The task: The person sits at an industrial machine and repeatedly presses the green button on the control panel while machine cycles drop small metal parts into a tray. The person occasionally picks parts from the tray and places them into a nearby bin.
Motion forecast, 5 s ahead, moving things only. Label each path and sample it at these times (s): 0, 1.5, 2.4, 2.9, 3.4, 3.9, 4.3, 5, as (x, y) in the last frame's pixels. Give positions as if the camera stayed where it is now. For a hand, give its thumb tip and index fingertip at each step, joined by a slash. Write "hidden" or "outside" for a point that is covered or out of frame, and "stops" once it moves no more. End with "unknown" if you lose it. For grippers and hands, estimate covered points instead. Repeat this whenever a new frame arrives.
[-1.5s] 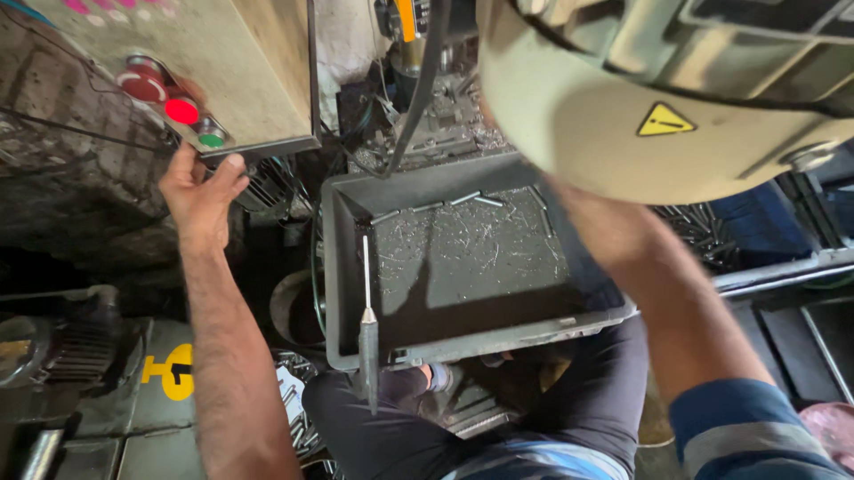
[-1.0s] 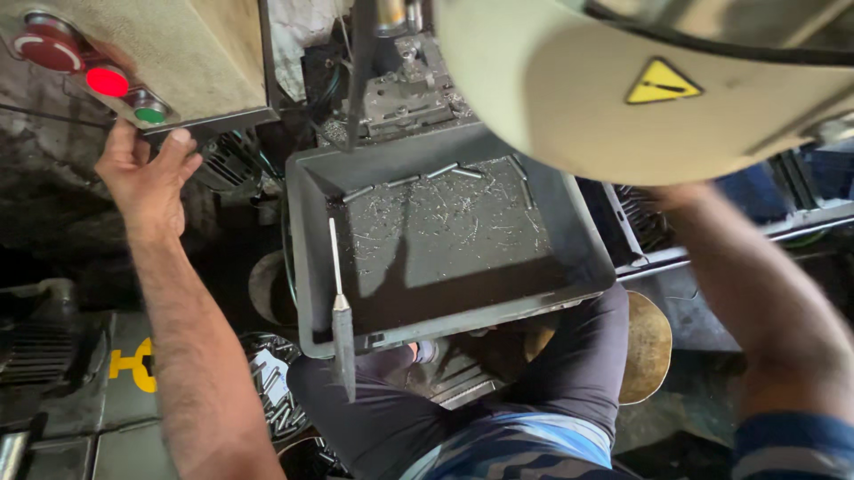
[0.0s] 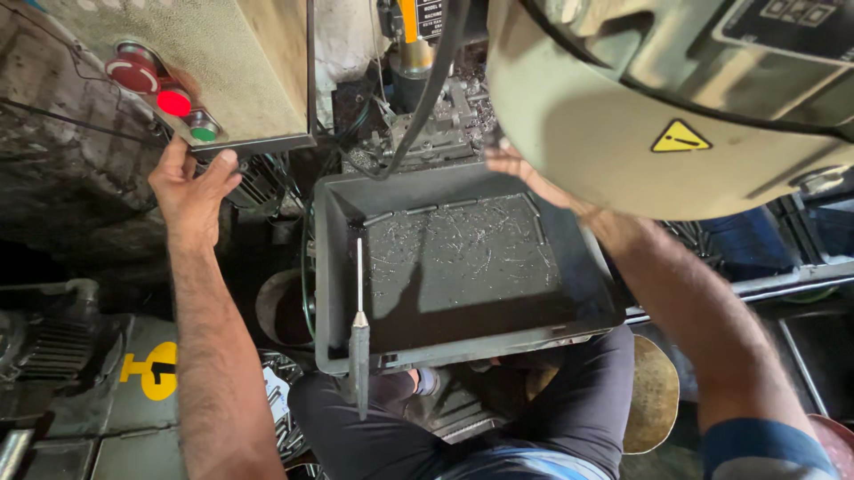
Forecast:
small steel pin: (491, 149) hidden hidden hidden (546, 233) (581, 260) (597, 262) (697, 236)
right hand: (539, 139)/(516, 128) (535, 50)/(517, 41) (557, 61)/(526, 55) (570, 131)/(530, 129) (525, 239)/(528, 216) (557, 258)/(564, 242) (569, 262)/(579, 246) (673, 240)/(694, 233)

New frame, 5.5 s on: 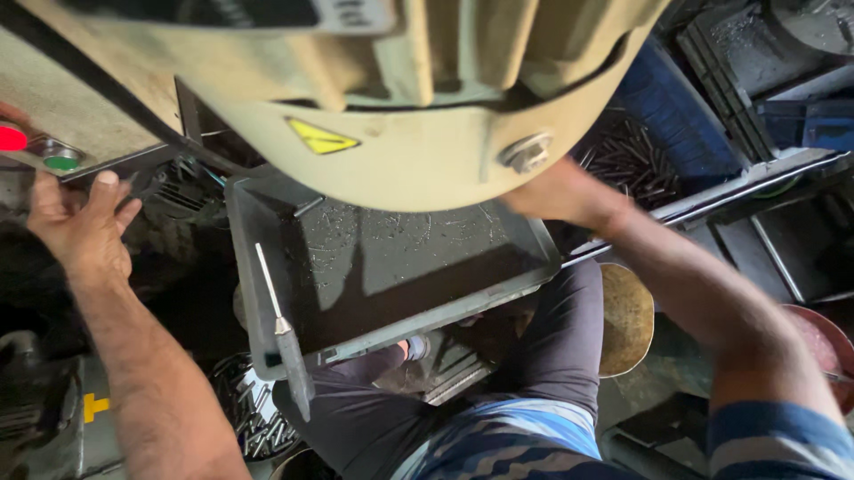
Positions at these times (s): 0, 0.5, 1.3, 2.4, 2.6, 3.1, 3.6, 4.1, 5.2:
right hand: (507, 178)/(489, 151) (456, 194)/(447, 181) (412, 45)/(407, 24) outside outside outside outside (417, 11)/(423, 4) (402, 50)/(410, 47)

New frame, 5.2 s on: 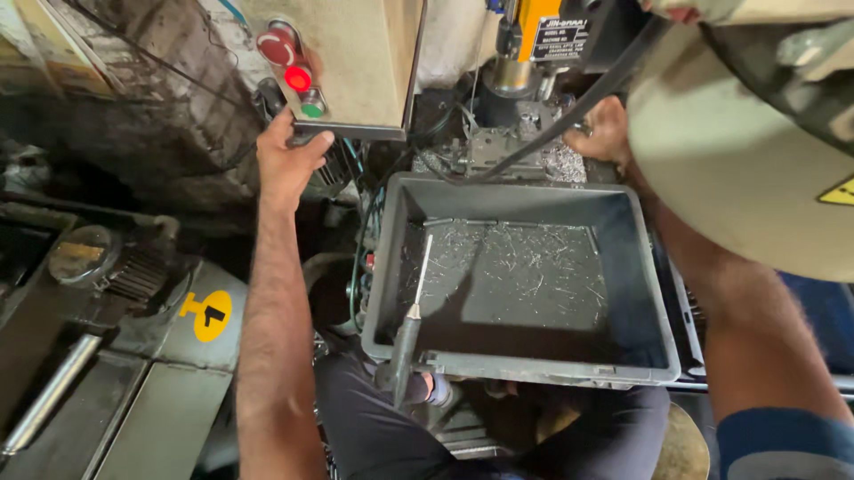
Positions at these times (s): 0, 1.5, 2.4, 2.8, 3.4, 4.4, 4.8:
left hand: (332, 130)/(314, 95) (311, 109)/(306, 98) stops
right hand: (578, 130)/(585, 130) (669, 300)/(658, 291) (654, 316)/(641, 309) (660, 322)/(645, 315) (659, 323)/(645, 316) (724, 216)/(692, 217) (634, 76)/(620, 84)

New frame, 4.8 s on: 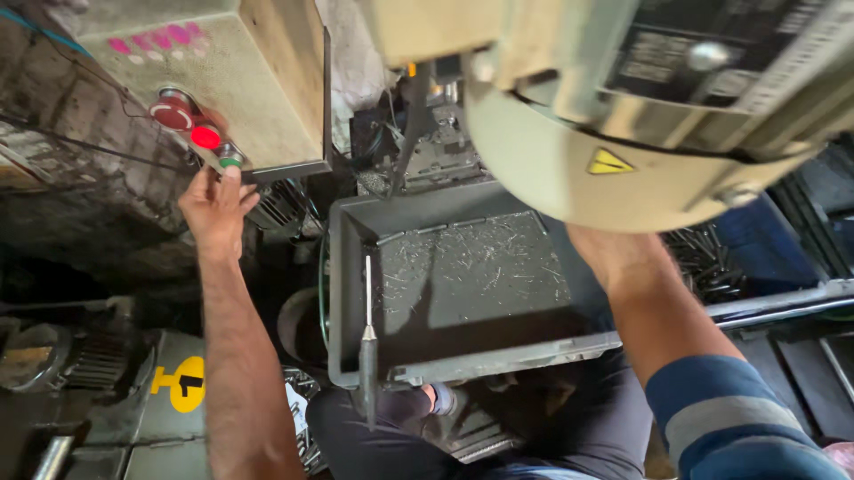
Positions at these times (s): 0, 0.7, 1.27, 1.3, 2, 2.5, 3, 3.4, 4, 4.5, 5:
left hand: (234, 159)/(227, 143) (239, 164)/(229, 147) (237, 166)/(227, 151) (238, 165)/(228, 150) (239, 166)/(225, 149) (241, 166)/(230, 151) (242, 165)/(230, 149) (241, 166)/(228, 149) (241, 168)/(228, 150) (240, 183)/(211, 169) (326, 395)/(304, 391)
right hand: (531, 64)/(523, 73) (556, 72)/(549, 75) (550, 65)/(545, 67) (551, 66)/(547, 67) (554, 88)/(552, 85) (552, 89)/(552, 84) (541, 77)/(544, 70) (509, 80)/(512, 72) (643, 108)/(645, 94) (470, 233)/(460, 218) (442, 245)/(438, 239)

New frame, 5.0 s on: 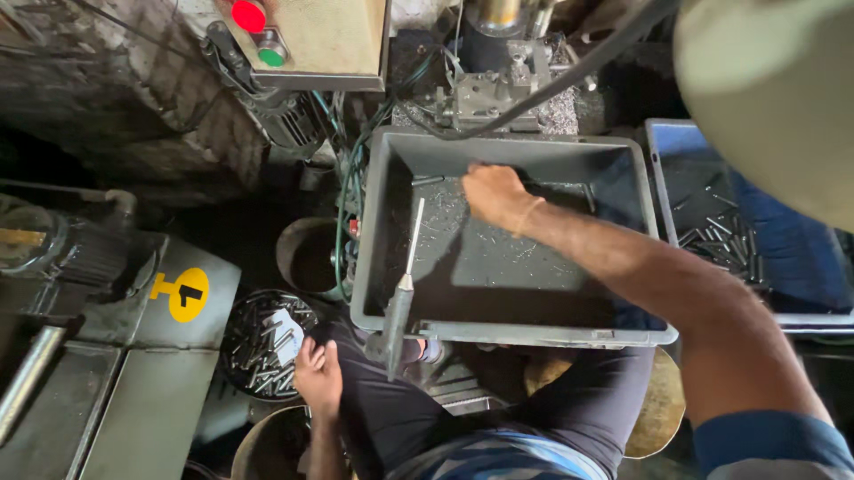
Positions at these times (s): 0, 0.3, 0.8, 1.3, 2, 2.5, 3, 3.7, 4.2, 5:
small steel pin: (470, 175) (509, 169) (559, 36) (537, 56) hidden hidden hidden hidden hidden hidden
left hand: (330, 330)/(307, 322) (347, 321)/(311, 315) (348, 322)/(314, 316) (348, 323)/(313, 317) (351, 319)/(316, 313) (345, 325)/(312, 318) (349, 325)/(315, 317) (349, 328)/(315, 318) (351, 330)/(318, 317) (337, 303)/(303, 295)
right hand: (476, 198)/(472, 191) (510, 180)/(511, 168) (557, 36)/(570, 21) (531, 63)/(528, 47) (655, 24)/(675, 4) (646, 32)/(668, 9) (624, 21)/outside (554, 60)/(563, 32) (559, 59)/(563, 49) (553, 9)/(554, 32)

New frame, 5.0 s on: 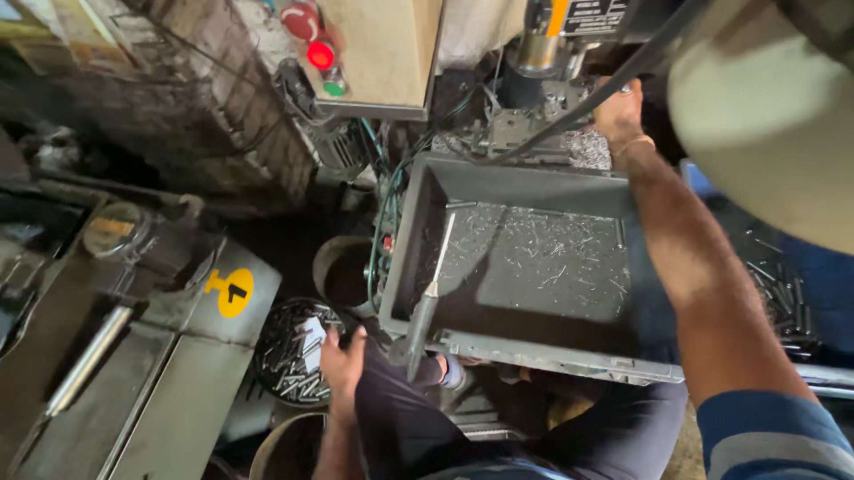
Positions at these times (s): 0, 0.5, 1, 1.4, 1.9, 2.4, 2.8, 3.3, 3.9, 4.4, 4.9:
left hand: (367, 312)/(337, 302) (335, 78)/(310, 43) (330, 89)/(316, 53) (330, 93)/(320, 60) (332, 93)/(323, 62) (330, 93)/(323, 65) (328, 94)/(320, 65) (329, 92)/(321, 64) (332, 90)/(324, 60) (333, 91)/(325, 64) (337, 99)/(325, 63)
right hand: (587, 55)/(588, 74) (685, 148)/(670, 149) (772, 289)/(748, 286) (721, 331)/(708, 329) (675, 319)/(662, 317) (674, 321)/(659, 319) (669, 321)/(658, 317) (766, 272)/(761, 259) (627, 86)/(636, 70) (621, 71)/(635, 51) (617, 61)/(634, 40)

